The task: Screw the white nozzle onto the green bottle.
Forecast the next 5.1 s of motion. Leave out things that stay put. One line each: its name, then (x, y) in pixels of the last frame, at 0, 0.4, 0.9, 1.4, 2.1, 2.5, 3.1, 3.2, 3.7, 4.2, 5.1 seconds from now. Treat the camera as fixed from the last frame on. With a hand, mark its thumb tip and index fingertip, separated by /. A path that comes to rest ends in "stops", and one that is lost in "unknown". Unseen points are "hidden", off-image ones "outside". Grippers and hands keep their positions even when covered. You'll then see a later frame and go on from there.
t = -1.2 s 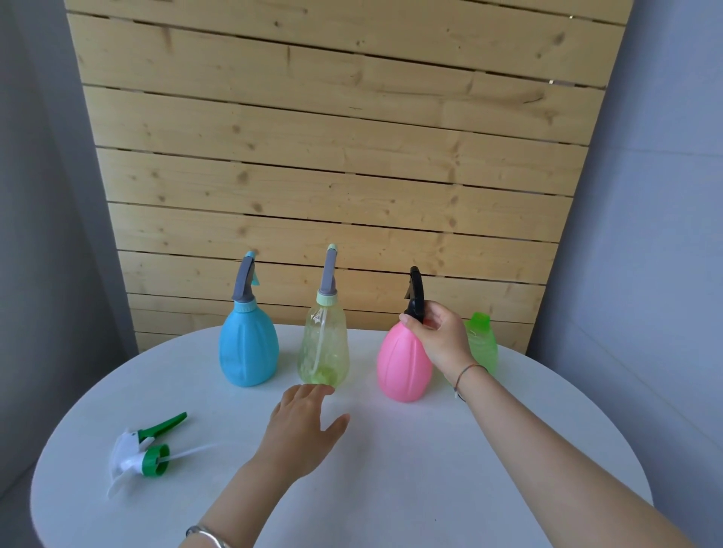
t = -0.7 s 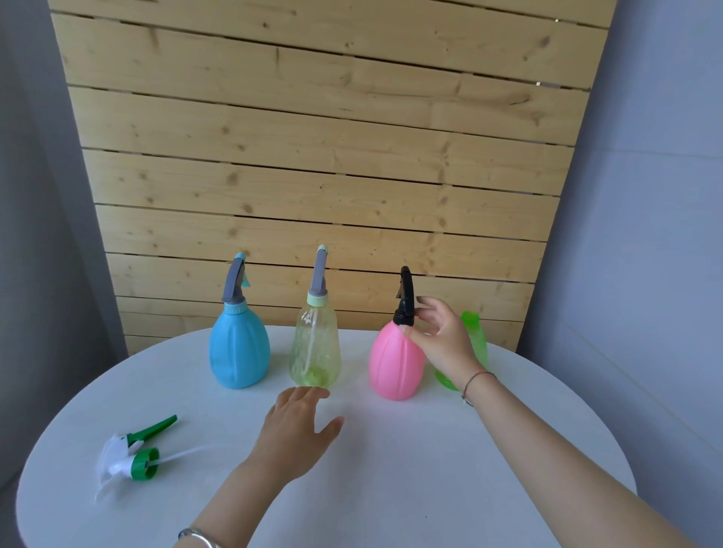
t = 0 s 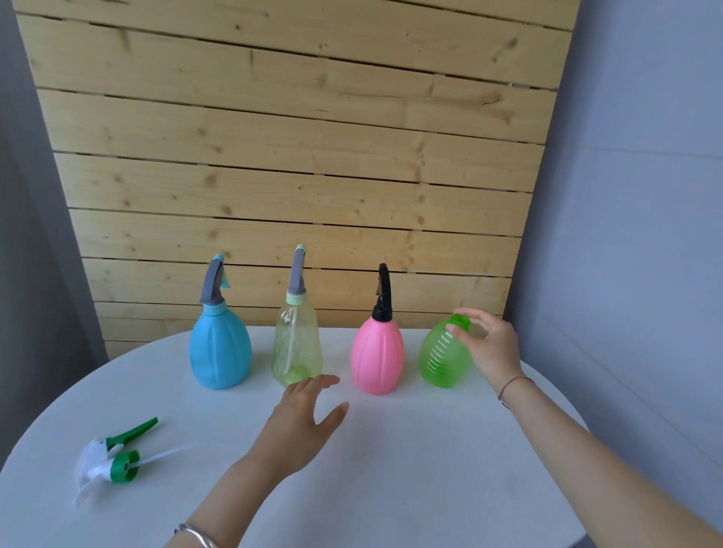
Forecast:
green ribbed bottle: (445, 354) (387, 388) (97, 430) outside (78, 424) (256, 430) (334, 440) (341, 449) (333, 405) (324, 390) (327, 382)
white spray nozzle with green trigger: (103, 461) (103, 461) (98, 464) (94, 466) (212, 343) (356, 296) (439, 256) (434, 254) (371, 304) (398, 298) (410, 325)
left hand: (346, 398)/(340, 370) (353, 409)/(341, 368) (130, 465)/(139, 394) (4, 486)/outside (115, 448)/(103, 384) (273, 462)/(264, 394) (346, 473)/(330, 399) (349, 482)/(338, 408) (352, 438)/(334, 370) (308, 360)/(333, 368) (314, 371)/(313, 350)
right hand: (446, 326)/(451, 313) (404, 332)/(420, 326) (186, 357)/(194, 347) (104, 465)/(129, 443) (222, 367)/(228, 349) (354, 326)/(352, 312) (429, 287)/(426, 268) (424, 288)/(421, 270) (362, 337)/(361, 315) (383, 330)/(370, 309) (381, 337)/(378, 330)

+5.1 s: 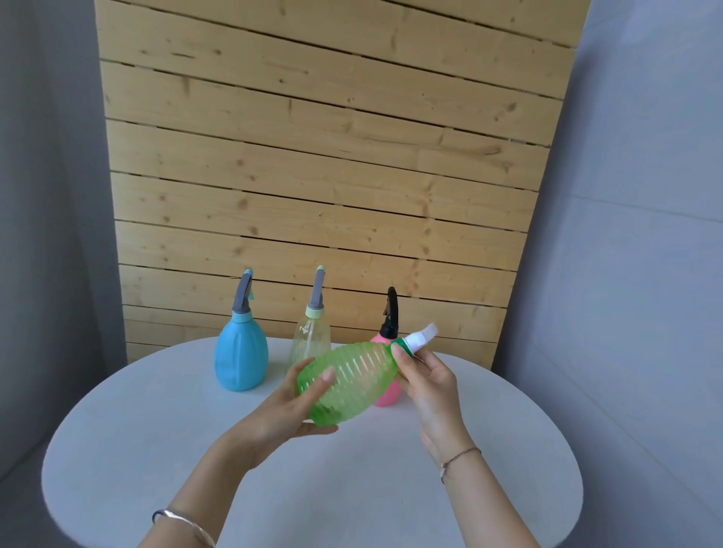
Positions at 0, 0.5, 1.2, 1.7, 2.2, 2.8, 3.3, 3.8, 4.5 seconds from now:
green ribbed bottle: (346, 382) (348, 381) (347, 369) (344, 374) (352, 381) (364, 370) (435, 353) (450, 376) (447, 376)
white spray nozzle with green trigger: (416, 340) (422, 332) (426, 335) (424, 340) (417, 328) (430, 310) (470, 289) (460, 322) (459, 325)
left hand: (335, 372)/(330, 358) (346, 389)/(342, 365) (345, 379)/(331, 341) (345, 387)/(330, 345) (331, 358)/(350, 376) (347, 358)/(357, 349) (378, 382)/(383, 389) (390, 435)/(371, 406) (390, 435)/(372, 408)
right hand: (391, 348)/(387, 343) (396, 350)/(392, 349) (399, 351)/(393, 347) (394, 353)/(390, 350) (396, 340)/(388, 321) (396, 335)/(394, 322) (422, 353)/(443, 335) (438, 386)/(455, 354) (435, 388)/(451, 351)

